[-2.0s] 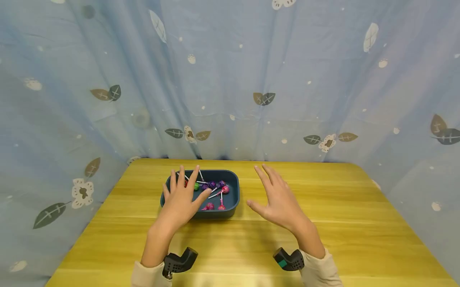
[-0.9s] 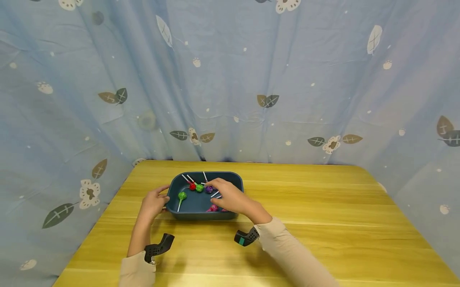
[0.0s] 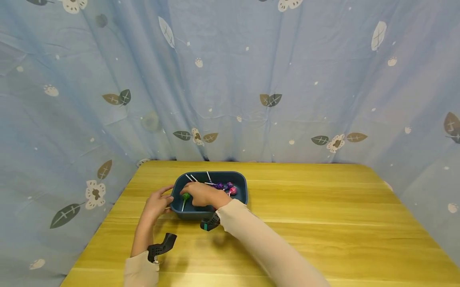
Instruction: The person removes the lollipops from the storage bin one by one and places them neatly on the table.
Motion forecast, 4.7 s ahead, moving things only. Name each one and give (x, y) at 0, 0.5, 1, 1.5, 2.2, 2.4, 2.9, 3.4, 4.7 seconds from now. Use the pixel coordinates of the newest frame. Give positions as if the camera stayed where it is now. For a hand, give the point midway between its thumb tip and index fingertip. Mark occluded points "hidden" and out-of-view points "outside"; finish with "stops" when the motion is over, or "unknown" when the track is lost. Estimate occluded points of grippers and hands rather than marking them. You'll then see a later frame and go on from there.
green lollipop: (185, 198) (187, 200) (191, 202) (199, 199) (216, 194) (220, 195) (240, 185) (252, 183) (274, 186)
right hand: (184, 198) (185, 201) (190, 202) (195, 200) (212, 197) (216, 197) (236, 187) (248, 185) (272, 186)

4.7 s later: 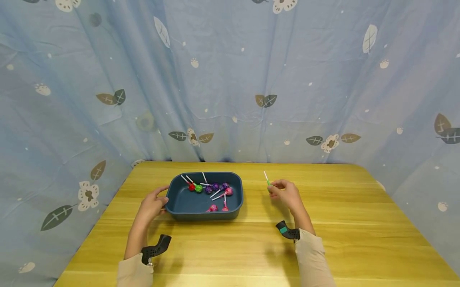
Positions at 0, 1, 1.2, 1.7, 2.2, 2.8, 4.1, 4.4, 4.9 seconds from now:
green lollipop: (270, 186) (267, 194) (267, 195) stops
right hand: (267, 186) (266, 196) (266, 196) (266, 198) (268, 195) (262, 192) (207, 198) (206, 203) (206, 206)

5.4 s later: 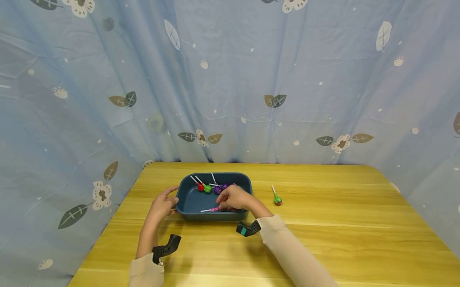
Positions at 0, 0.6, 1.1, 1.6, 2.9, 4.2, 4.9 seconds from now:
pink lollipop: (216, 210) (223, 202) (231, 199) (238, 195) (275, 186) (286, 195) (286, 196)
right hand: (216, 206) (223, 202) (230, 201) (238, 199) (274, 184) (284, 192) (283, 195)

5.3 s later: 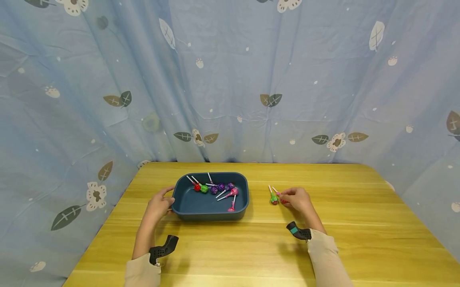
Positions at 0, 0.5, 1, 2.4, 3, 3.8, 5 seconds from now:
right hand: (279, 196) (278, 197) (279, 197) (253, 187) (223, 190) (215, 185) (214, 189)

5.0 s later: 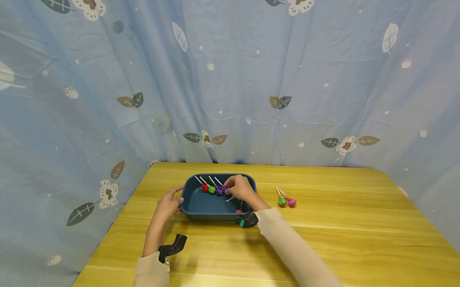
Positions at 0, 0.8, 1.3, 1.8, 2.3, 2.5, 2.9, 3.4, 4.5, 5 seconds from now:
purple lollipop: (226, 189) (238, 186) (255, 188) (273, 189) (287, 187) (292, 187) (297, 189) (298, 194) (299, 199) (299, 200)
right hand: (222, 190) (236, 187) (252, 189) (270, 188) (284, 185) (290, 185) (295, 186) (297, 192) (297, 197) (298, 193)

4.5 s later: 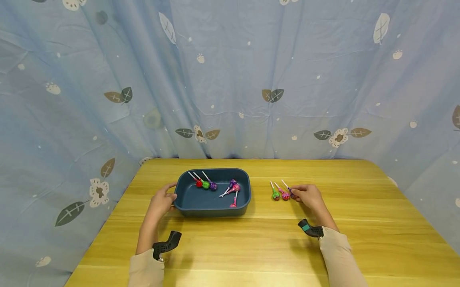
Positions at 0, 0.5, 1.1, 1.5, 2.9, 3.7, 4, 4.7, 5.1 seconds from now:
purple lollipop: (213, 186) (213, 186) (213, 186) (213, 186) (213, 186) (213, 186) (213, 185) (217, 181) (227, 181)
right hand: (290, 191) (291, 187) (293, 183) (285, 181) (215, 175) (207, 182) (209, 184) (214, 182) (224, 180)

